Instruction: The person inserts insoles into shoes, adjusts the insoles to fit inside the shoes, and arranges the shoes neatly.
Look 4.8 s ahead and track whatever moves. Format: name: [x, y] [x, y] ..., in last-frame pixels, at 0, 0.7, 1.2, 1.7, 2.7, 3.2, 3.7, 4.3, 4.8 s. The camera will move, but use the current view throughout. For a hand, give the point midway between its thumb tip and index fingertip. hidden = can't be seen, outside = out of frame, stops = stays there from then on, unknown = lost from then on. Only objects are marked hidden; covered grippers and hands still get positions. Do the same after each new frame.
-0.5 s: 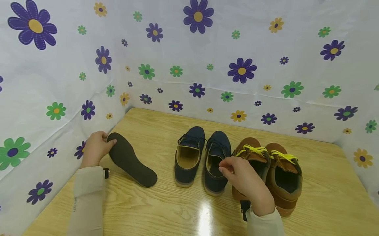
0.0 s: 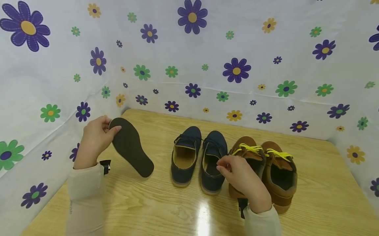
black insole: [131, 147] [159, 129] [184, 131] [201, 146] [213, 152] [220, 161] [220, 164] [215, 154] [215, 148]
left hand: [117, 125] [133, 112] [154, 111] [177, 121] [187, 126] [205, 150] [205, 153] [203, 147] [199, 139]
right hand: [208, 164] [212, 163] [220, 156] [215, 142] [212, 153] [218, 157] [217, 158] [209, 149] [211, 148]

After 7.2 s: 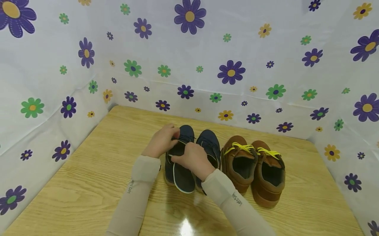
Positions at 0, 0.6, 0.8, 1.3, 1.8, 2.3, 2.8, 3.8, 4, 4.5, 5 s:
black insole: [182, 170] [179, 164] [178, 164] [179, 163] [177, 158] [176, 153] stops
right hand: [173, 157] [172, 162] [174, 170] [174, 178] [171, 167] [171, 160] [172, 169] [172, 166] [173, 164] [171, 165] [172, 161]

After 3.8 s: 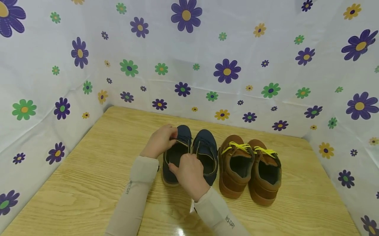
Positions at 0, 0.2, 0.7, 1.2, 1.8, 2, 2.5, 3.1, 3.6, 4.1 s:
right hand: [170, 165] [171, 164] [169, 164] [170, 161] [167, 161] [167, 159] [168, 160] [165, 173] [165, 173] unknown

